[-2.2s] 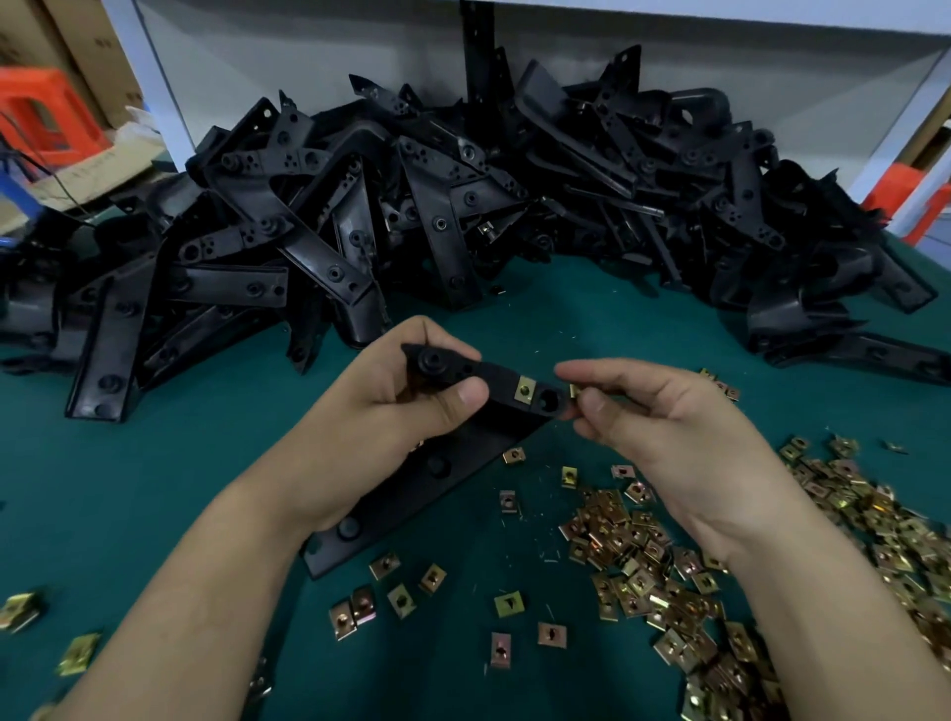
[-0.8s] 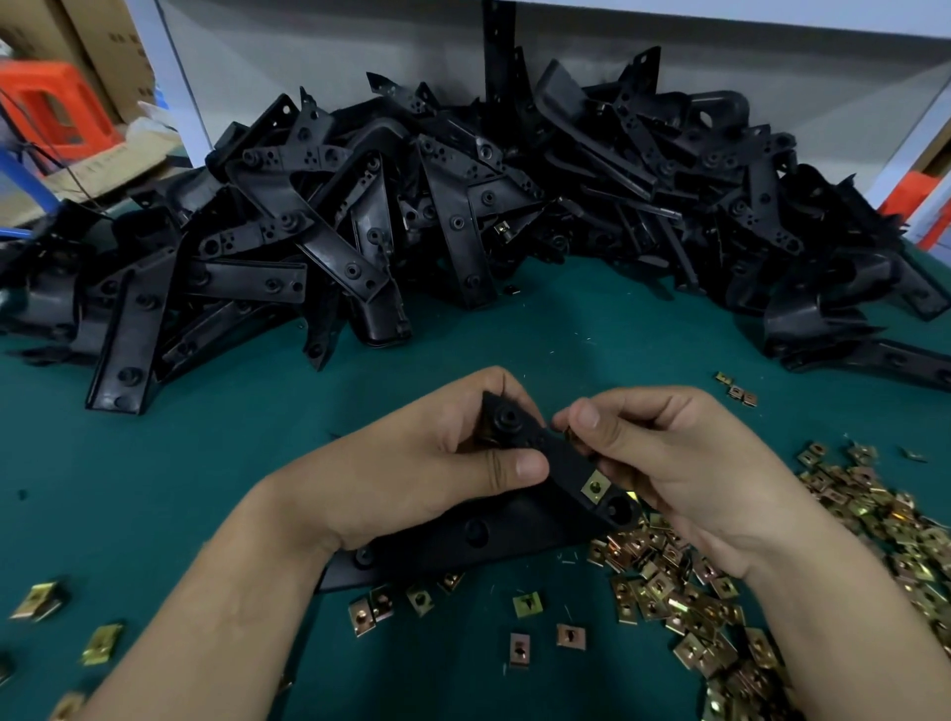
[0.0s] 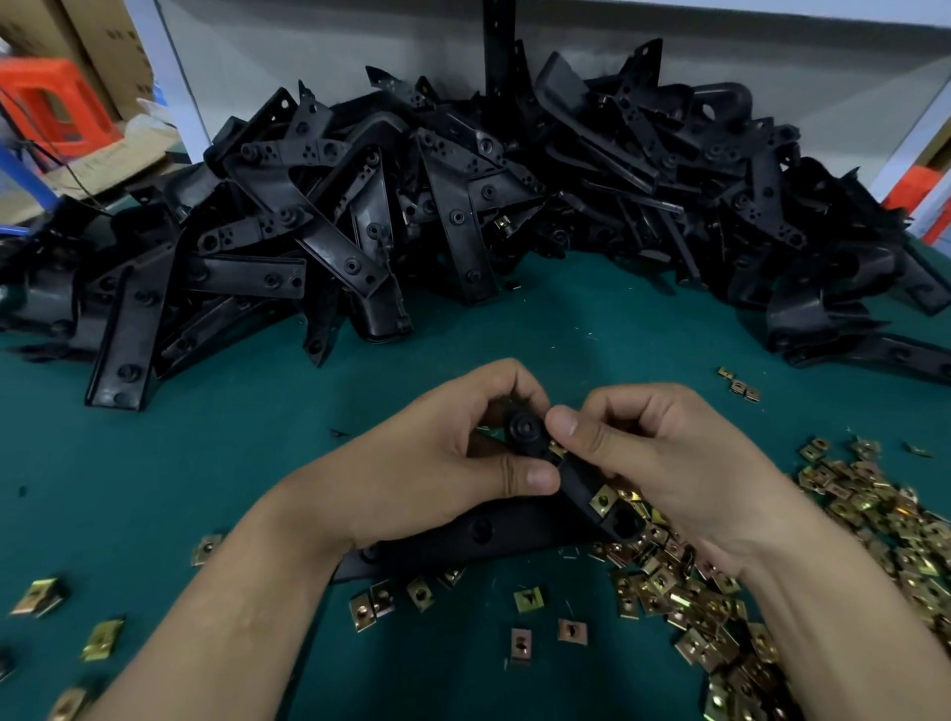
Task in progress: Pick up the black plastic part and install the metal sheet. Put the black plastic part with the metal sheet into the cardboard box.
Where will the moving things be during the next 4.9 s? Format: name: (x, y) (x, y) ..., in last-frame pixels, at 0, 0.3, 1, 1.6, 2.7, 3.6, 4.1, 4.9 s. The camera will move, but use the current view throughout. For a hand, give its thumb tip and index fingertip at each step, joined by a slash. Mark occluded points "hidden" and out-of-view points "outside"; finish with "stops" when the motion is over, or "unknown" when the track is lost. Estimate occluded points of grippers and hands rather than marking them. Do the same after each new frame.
black angled plastic part: (493, 520) (495, 496) (501, 457) outside hidden hidden hidden hidden
black angled plastic part: (141, 308) (141, 308) (141, 308) hidden hidden (99, 243) (154, 182) (458, 372)
brass metal clip: (603, 500) (595, 457) (605, 367) outside hidden hidden hidden hidden
brass metal clip: (556, 449) (546, 417) (545, 351) outside hidden hidden hidden hidden
left hand: (559, 473)/(551, 434) (554, 439)/(555, 407) (541, 417)/(540, 359) outside/(881, 461) outside (167, 349)/(118, 333) (221, 280)/(173, 289) (511, 324)/(531, 288)
right hand: (551, 420)/(571, 464) (564, 392)/(536, 429) (591, 382)/(568, 371) outside outside (672, 532)/(685, 536) (720, 417)/(670, 396) (616, 310)/(591, 329)

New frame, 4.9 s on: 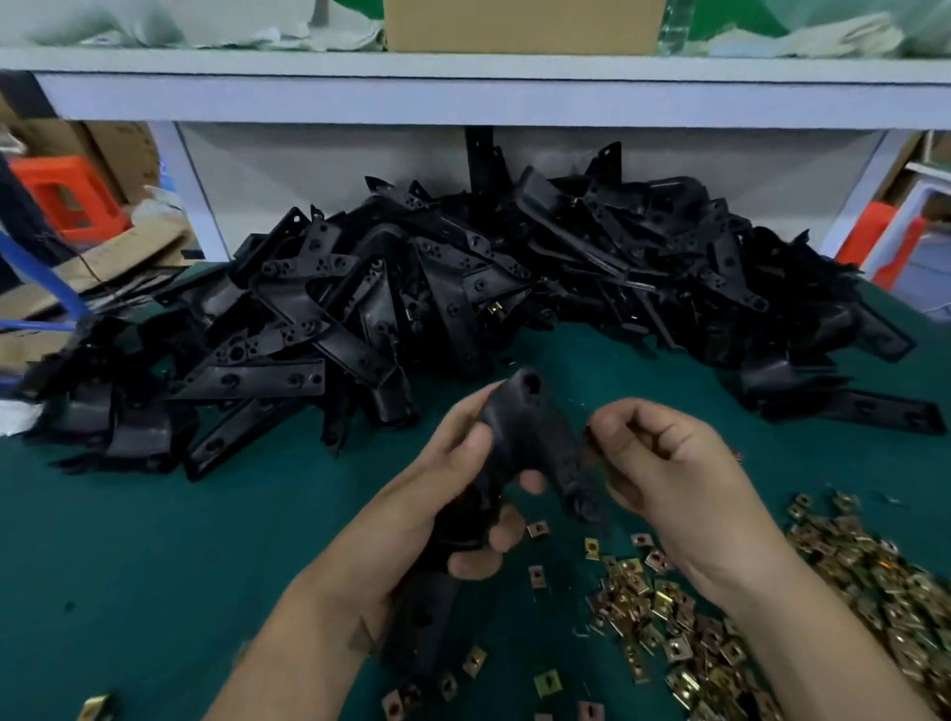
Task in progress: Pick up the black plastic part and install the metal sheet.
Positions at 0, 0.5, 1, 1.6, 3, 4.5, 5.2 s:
black angled plastic part: (473, 498) (481, 553) (485, 557) (480, 563) (432, 521) (449, 538) (450, 545)
brass metal clip: (590, 434) (573, 449) (556, 465) (559, 469) (467, 408) (497, 426) (505, 436)
left hand: (512, 443)/(525, 394) (536, 489)/(550, 435) (539, 496)/(554, 464) (535, 492)/(548, 464) (463, 427)/(481, 413) (487, 445)/(504, 436) (498, 461)/(506, 450)
right hand: (598, 417)/(580, 431) (580, 446)/(561, 445) (563, 463)/(559, 465) (569, 449)/(551, 461) (564, 478)/(560, 452) (567, 464)/(558, 469) (554, 469)/(559, 490)

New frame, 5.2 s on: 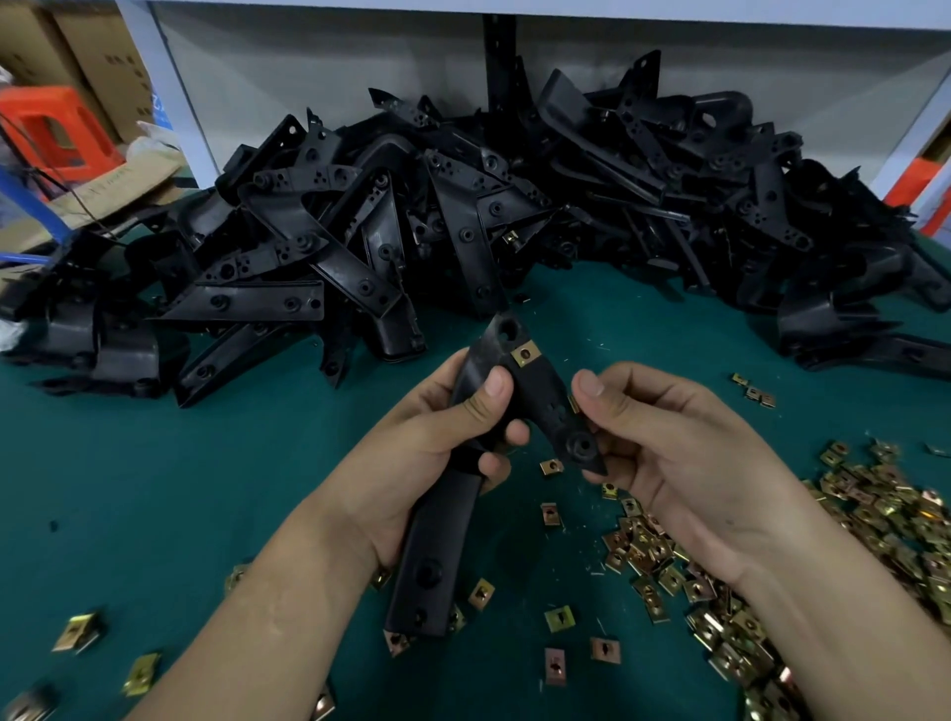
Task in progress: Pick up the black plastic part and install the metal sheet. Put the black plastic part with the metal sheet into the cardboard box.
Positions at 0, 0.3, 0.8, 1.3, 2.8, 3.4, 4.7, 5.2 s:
black angled plastic part: (241, 303) (241, 303) (241, 303) (241, 303) hidden hidden (228, 299) (432, 377)
brass metal clip: (574, 401) (577, 401) (573, 411) (555, 417) hidden hidden hidden hidden
right hand: (583, 387)/(587, 414) (588, 385)/(592, 410) (581, 394)/(604, 427) (568, 385)/(575, 441) unknown

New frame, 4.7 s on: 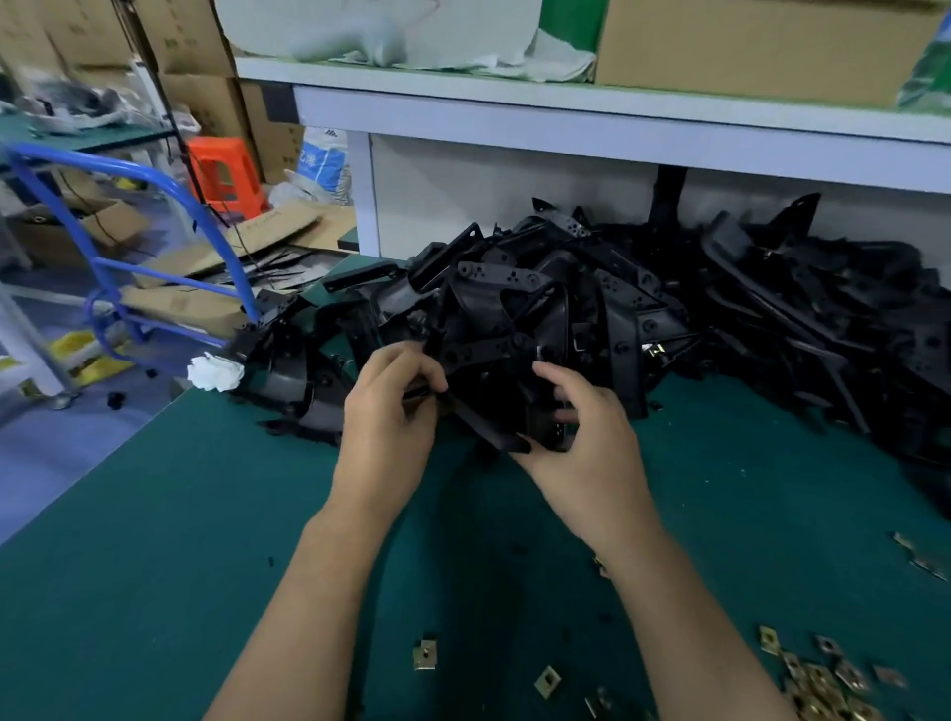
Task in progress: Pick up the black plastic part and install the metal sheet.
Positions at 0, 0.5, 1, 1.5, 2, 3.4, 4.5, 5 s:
black angled plastic part: (478, 416) (766, 587) outside outside outside (758, 677) (758, 688) (745, 644)
brass metal clip: hidden hidden hidden outside outside (773, 560) (753, 578) (700, 522)
left hand: (418, 408)/(438, 392) (710, 446)/(676, 420) outside outside (936, 623)/(889, 582) (743, 606)/(721, 589) (745, 619)/(725, 575) (720, 550)/(710, 528)
right hand: (507, 438)/(529, 361) (653, 628)/(677, 497) outside outside outside (772, 568)/(769, 550) (773, 582)/(747, 572) (786, 530)/(768, 547)

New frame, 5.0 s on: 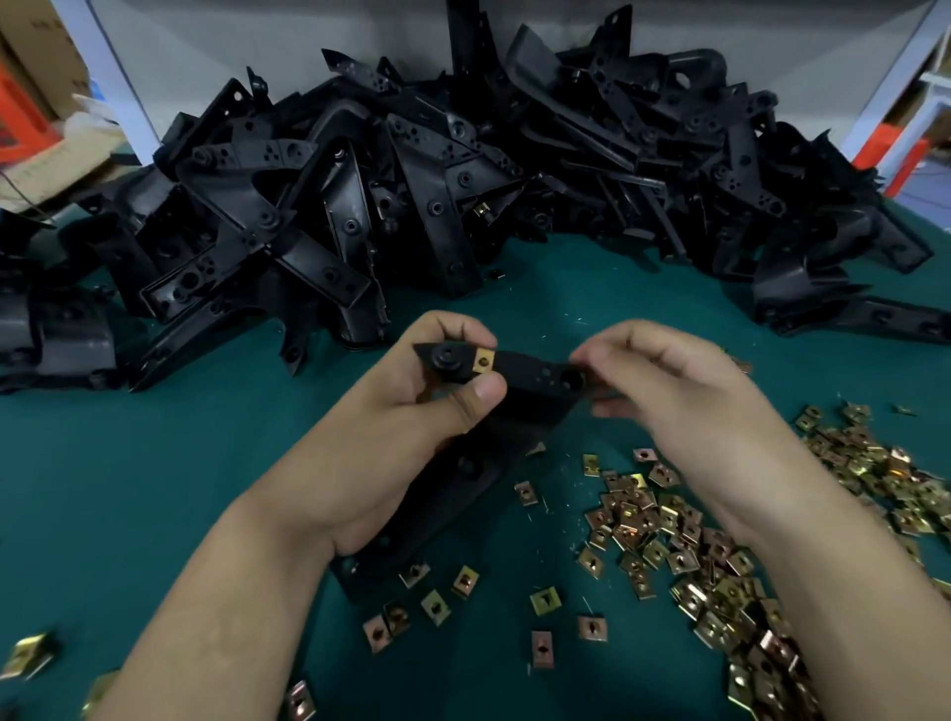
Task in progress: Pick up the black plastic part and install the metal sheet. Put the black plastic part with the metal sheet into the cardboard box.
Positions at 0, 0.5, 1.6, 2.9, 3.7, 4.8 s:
black angled plastic part: (470, 461) (460, 453) (473, 486) (472, 457) (580, 408) outside
brass metal clip: (483, 360) (467, 349) (500, 392) (481, 360) (566, 281) outside
brass metal clip: hidden (580, 533) (573, 394) (547, 372) (657, 276) hidden
left hand: (504, 383)/(496, 364) (493, 370)/(484, 347) (527, 429)/(505, 394) (508, 382)/(485, 372) (593, 330)/(584, 294) outside
right hand: (577, 349)/(560, 371) (568, 564)/(568, 524) (571, 409)/(563, 359) (524, 411)/(538, 368) (624, 312)/(648, 262) unknown

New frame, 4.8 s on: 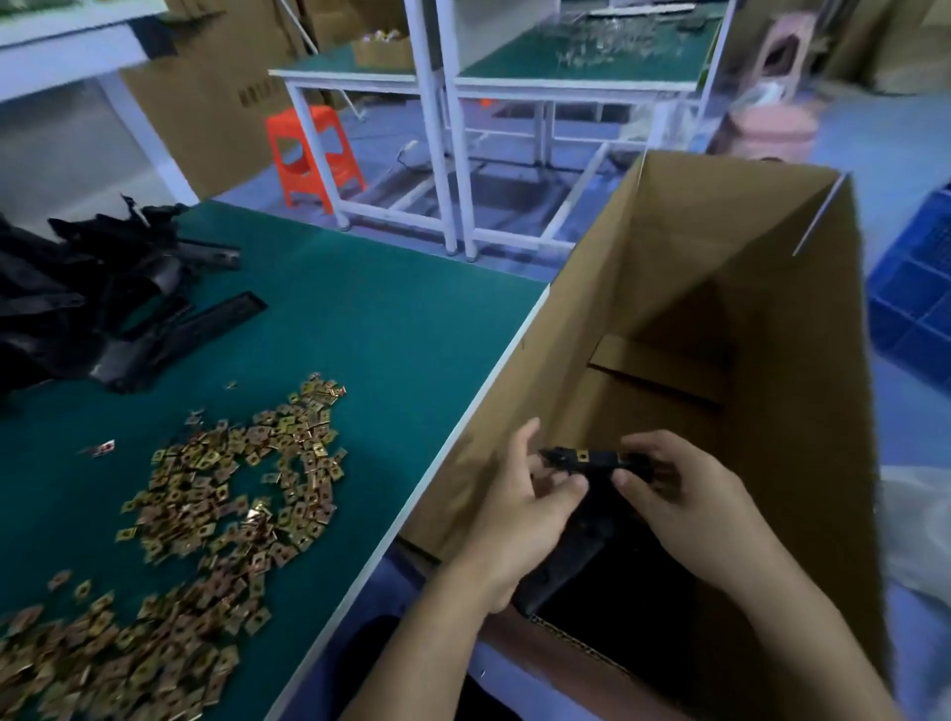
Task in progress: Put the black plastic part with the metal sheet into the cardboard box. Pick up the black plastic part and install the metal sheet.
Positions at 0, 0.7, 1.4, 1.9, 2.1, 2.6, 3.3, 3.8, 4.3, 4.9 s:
left hand: (580, 475)/(544, 414) (308, 501)/(304, 399) outside outside outside outside outside outside outside outside
right hand: (616, 472)/(616, 440) (304, 484)/(274, 445) outside outside outside outside outside (40, 589)/(51, 522) (120, 546)/(92, 552) (154, 528)/(86, 532)

